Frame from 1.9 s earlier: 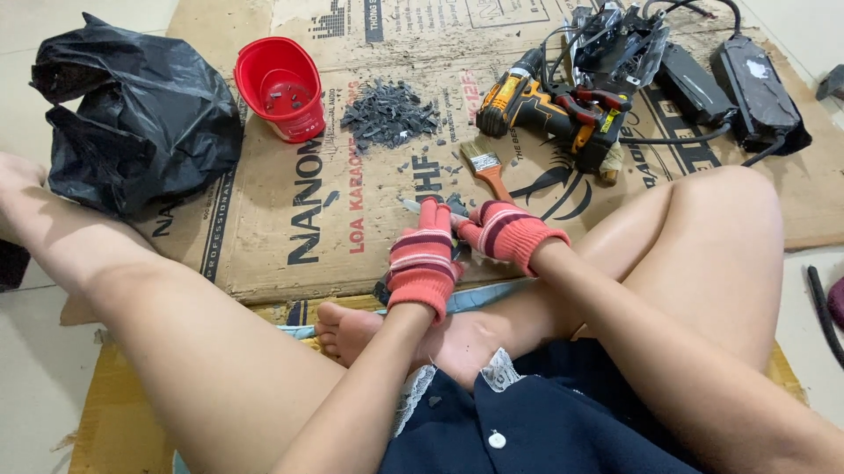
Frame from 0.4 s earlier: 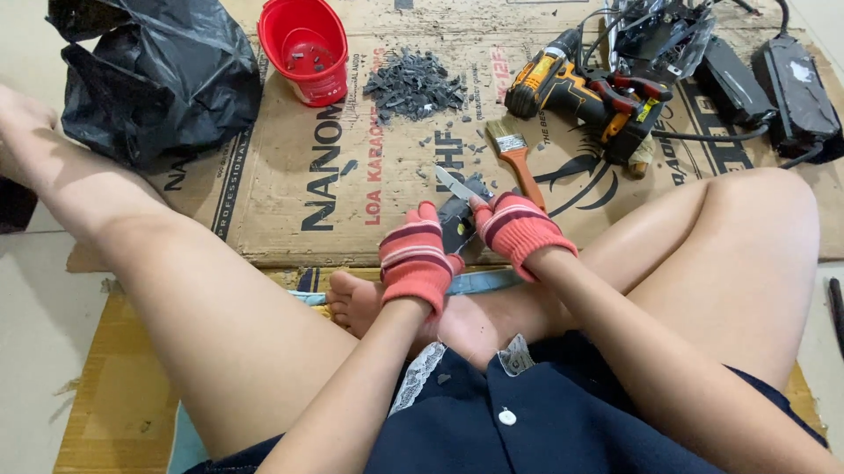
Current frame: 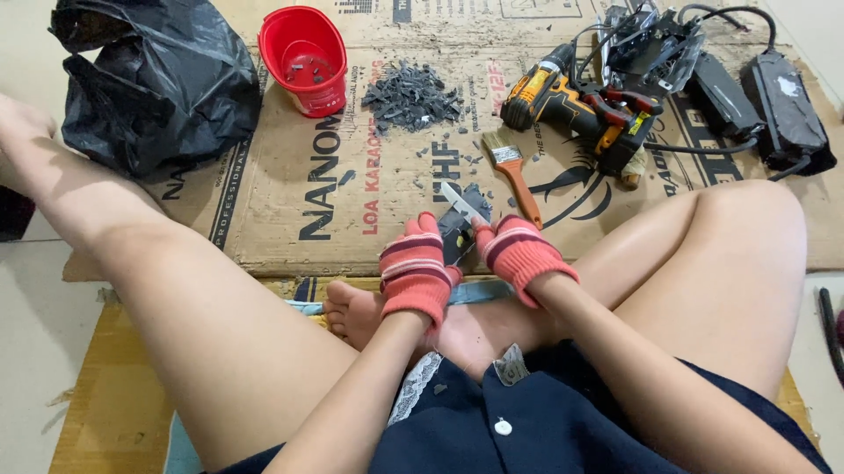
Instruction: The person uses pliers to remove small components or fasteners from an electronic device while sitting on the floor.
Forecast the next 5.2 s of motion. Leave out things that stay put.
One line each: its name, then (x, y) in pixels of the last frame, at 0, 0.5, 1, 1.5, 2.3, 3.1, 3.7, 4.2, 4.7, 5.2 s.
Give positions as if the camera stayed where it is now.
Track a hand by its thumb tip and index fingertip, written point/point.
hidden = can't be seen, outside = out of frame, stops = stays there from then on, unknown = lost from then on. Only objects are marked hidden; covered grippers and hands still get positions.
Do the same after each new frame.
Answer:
utility knife with silver blade: (466, 208) (469, 218) (466, 220) (447, 201) (478, 141) (448, 205) (450, 209) (455, 222) (442, 211) (431, 203)
right hand: (482, 249)/(491, 254) (478, 245)/(492, 263) (480, 262)/(489, 260) (456, 211)/(485, 244) (468, 181)/(482, 166) (464, 216)/(477, 228) (469, 222)/(480, 238) (472, 231)/(491, 260) (454, 220)/(474, 244) (440, 217)/(461, 228)

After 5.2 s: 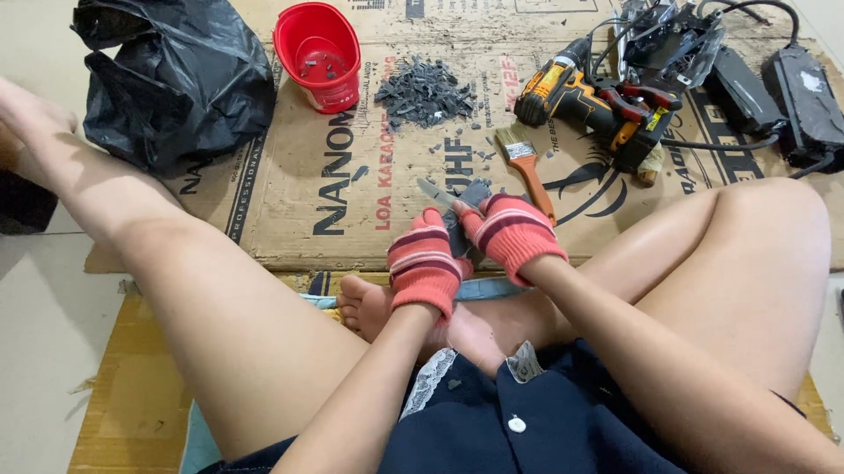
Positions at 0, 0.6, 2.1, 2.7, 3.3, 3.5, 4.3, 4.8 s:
utility knife with silver blade: (447, 199) (488, 121) (473, 192) (469, 190) (462, 189) (461, 186) (460, 180) (465, 192)
right hand: (456, 213)/(477, 225) (470, 153)/(499, 146) (490, 203)/(506, 216) (481, 196)/(515, 231) (471, 203)/(503, 205) (466, 189)/(495, 209) (473, 184)/(490, 195) (486, 201)/(504, 214)

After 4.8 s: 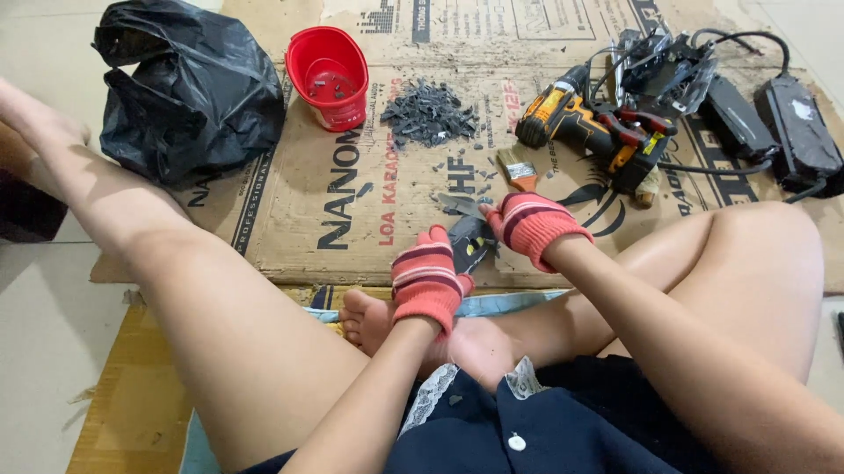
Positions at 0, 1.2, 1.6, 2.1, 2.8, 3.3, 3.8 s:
utility knife with silver blade: (470, 207) (479, 220) (479, 222) (459, 218) (452, 128) (477, 161) (494, 199)
right hand: (490, 216)/(508, 229) (493, 229)/(515, 246) (496, 232)/(515, 252) (472, 219)/(509, 247) (447, 154)/(471, 156) (483, 186)/(496, 183) (509, 213)/(511, 228)

